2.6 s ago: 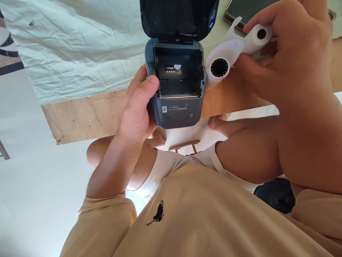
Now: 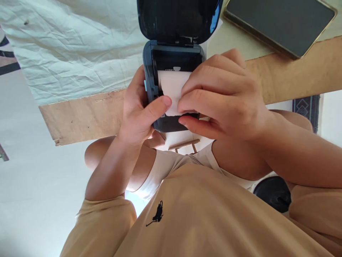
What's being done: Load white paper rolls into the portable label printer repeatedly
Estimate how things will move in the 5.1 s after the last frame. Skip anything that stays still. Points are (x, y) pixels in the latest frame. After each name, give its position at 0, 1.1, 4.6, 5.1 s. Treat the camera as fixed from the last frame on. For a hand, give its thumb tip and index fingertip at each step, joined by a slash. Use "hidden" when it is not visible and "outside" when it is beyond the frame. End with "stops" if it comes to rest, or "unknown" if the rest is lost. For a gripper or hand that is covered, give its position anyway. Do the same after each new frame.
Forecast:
dark portable label printer: hidden (175, 85) (173, 78) (173, 84)
white paper roll with narrow core: (175, 86) (178, 112) (178, 83) (175, 82)
right hand: (177, 115)/(182, 110) (187, 98)/(194, 62) unknown

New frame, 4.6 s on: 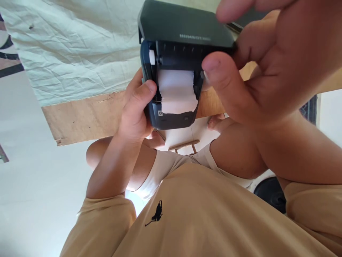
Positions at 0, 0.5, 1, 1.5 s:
dark portable label printer: (172, 80) (172, 85) (170, 87) (174, 86)
white paper roll with narrow core: (176, 84) (174, 84) (223, 58) (285, 25)
left hand: (182, 82)/(160, 79) (180, 86)/(165, 80) (146, 62)/(156, 73) (169, 68)/(185, 62)

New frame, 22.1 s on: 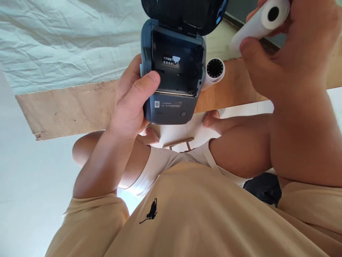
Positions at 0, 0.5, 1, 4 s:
white paper roll with narrow core: (261, 24) (252, 24) (252, 24) hidden
white paper roll with wide black core: (213, 71) (211, 70) (218, 69) (168, 71)
left hand: (193, 69)/(176, 61) (191, 64)/(174, 60) (178, 66)/(170, 62) (170, 70)/(170, 69)
right hand: (238, 59)/(244, 15) (203, 95)/(199, 61) (210, 87)/(204, 63) (198, 75)/(191, 72)

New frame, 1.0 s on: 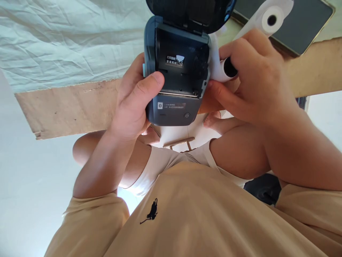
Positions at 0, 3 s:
white paper roll with wide black core: (224, 69) (175, 72)
left hand: (184, 67)/(175, 61) (176, 71)/(174, 69)
right hand: (214, 88)/(209, 63) (204, 76)/(197, 73)

